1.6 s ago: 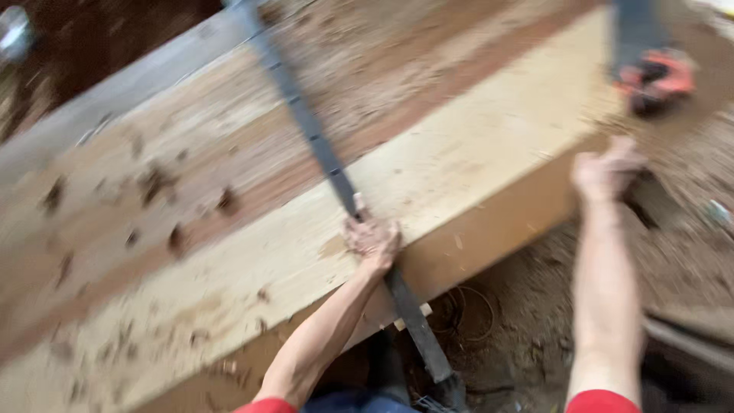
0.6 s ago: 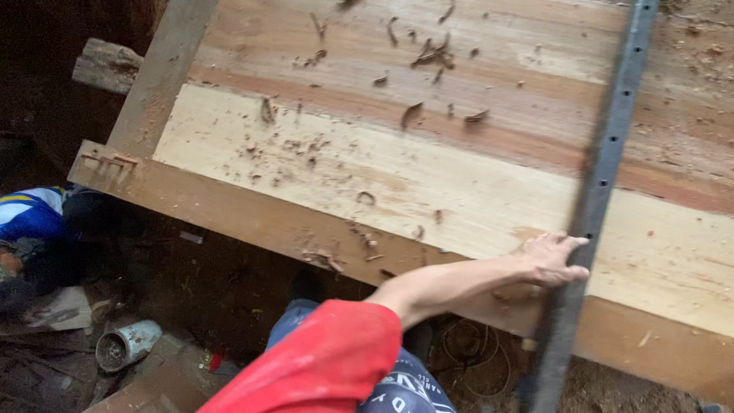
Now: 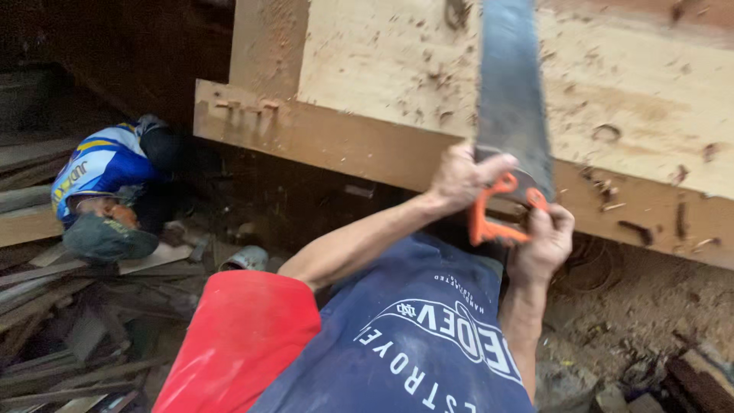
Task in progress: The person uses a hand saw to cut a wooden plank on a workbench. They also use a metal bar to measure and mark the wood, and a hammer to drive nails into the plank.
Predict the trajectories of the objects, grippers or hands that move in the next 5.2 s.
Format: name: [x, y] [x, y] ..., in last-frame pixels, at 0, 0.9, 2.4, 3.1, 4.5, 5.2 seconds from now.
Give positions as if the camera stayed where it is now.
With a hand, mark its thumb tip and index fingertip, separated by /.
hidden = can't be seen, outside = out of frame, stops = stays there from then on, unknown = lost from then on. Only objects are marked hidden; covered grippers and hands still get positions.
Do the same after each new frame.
hand saw with orange and black handle: [510, 98] [326, 155] [271, 173] [252, 186] [241, 145] [219, 158]
left hand: [512, 160]/[507, 162] [275, 92]/[269, 96] [267, 91]/[272, 88] [258, 107]/[260, 87] [239, 89]/[246, 83] [245, 88]/[246, 93]
right hand: [546, 214]/[550, 205] [372, 223]/[362, 229] [277, 201]/[270, 203] [265, 246]/[261, 232] [263, 188]/[258, 192] [227, 202]/[225, 206]

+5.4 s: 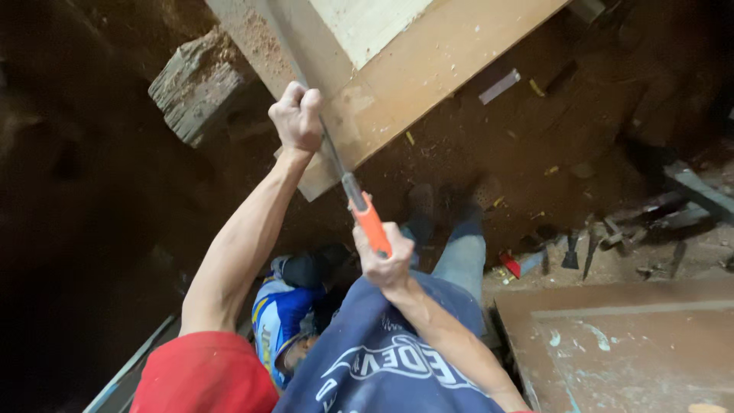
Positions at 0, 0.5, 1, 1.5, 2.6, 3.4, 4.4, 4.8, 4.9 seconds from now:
hand saw with orange and black handle: [329, 147] [353, 149] [353, 168] [357, 181] [346, 199] [621, 64] outside outside outside
left hand: [310, 92]/[309, 105] [299, 91]/[303, 98] [292, 89]/[296, 92] [291, 86]/[296, 87] [295, 176]/[312, 193] [389, 111]/[349, 80] outside/[215, 14] outside/[208, 7] outside/[211, 9]
right hand: [372, 223]/[378, 230] [416, 213]/[408, 219] [404, 228]/[399, 227] [415, 236]/[407, 233] [419, 261]/[416, 265] outside/[692, 198] outside outside outside

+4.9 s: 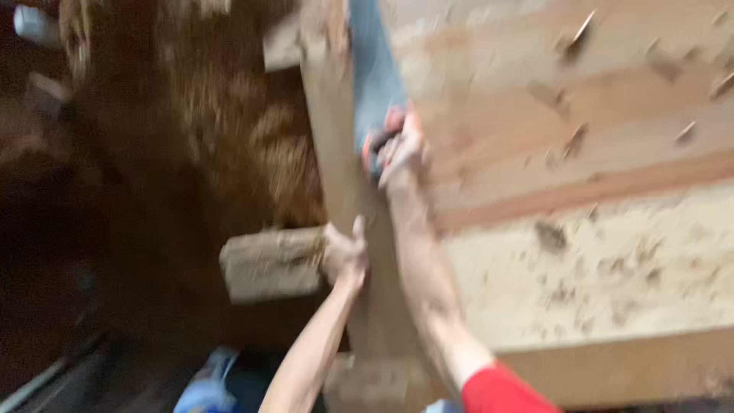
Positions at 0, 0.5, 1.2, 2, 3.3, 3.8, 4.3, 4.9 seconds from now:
hand saw with orange and black handle: [376, 69] [358, 59] [353, 88] [349, 77] [322, 70] [323, 74] [315, 38] [425, 105]
left hand: [356, 226]/[326, 230] [360, 217]/[328, 221] [348, 218]/[323, 221] [349, 222]/[324, 223] [345, 214]/[320, 215] [354, 227]/[329, 226] [360, 218]/[326, 215] [351, 218]/[329, 223]
right hand: [418, 134]/[405, 132] [361, 125]/[363, 139] [396, 140]/[381, 137] [384, 128]/[376, 147] [370, 100]/[357, 113] [350, 126]/[343, 133] [341, 76]/[333, 85] [469, 175]/[456, 188]

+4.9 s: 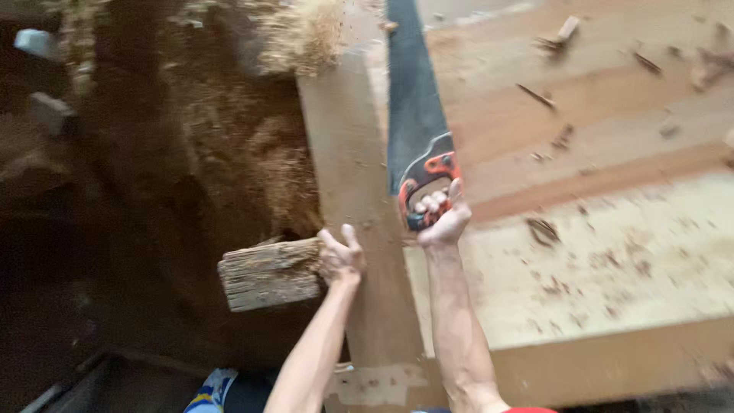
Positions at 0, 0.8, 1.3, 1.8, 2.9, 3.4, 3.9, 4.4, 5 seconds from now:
hand saw with orange and black handle: [415, 115] [468, 147] stops
left hand: [347, 226]/[326, 232] [442, 280]/[408, 248] [557, 358]/[523, 316] [621, 348]/[597, 303] [677, 249]/[646, 208] [655, 251]/[634, 212] [658, 244]/[630, 207] [670, 222]/[641, 180] [656, 138]/[629, 115]
right hand: [460, 180]/[448, 193] [559, 378]/[552, 377] outside outside outside outside outside outside outside

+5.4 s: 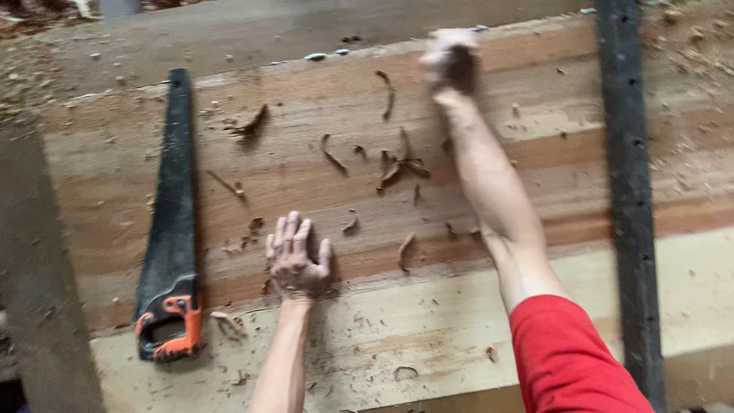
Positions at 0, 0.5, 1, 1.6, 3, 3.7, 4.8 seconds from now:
hand saw with orange and black handle: [172, 224] [172, 224] [172, 224] [172, 224] [172, 224] [172, 224] [142, 279]
left hand: [327, 240]/[307, 218] [326, 241]/[306, 220] [325, 242]/[307, 221] [321, 241]/[306, 221] [318, 242]/[304, 224] [311, 262]/[299, 238] [143, 349]/[147, 341]
right hand: [440, 42]/[434, 48] [359, 57]/[353, 61] [329, 83]/[329, 68] [333, 69]/[330, 72] [336, 53]/[331, 56] [261, 69]/[260, 70] [235, 60]/[235, 64]

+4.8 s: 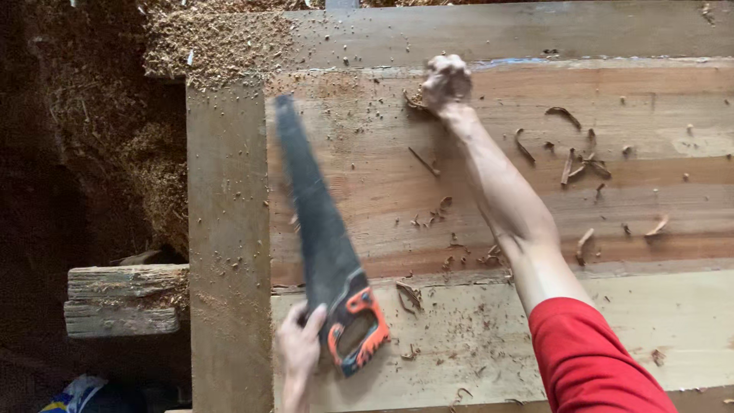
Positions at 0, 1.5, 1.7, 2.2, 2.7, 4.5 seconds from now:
hand saw with orange and black handle: [325, 241] [455, 227] [466, 232] [498, 233] stops
left hand: [322, 307]/[318, 303] [413, 277]/[405, 272] [431, 290]/[418, 274] [566, 344]/[559, 337] [574, 347]/[566, 342] [677, 278]/[658, 241]
right hand: [455, 53]/[458, 56] outside outside outside outside/[717, 394] outside

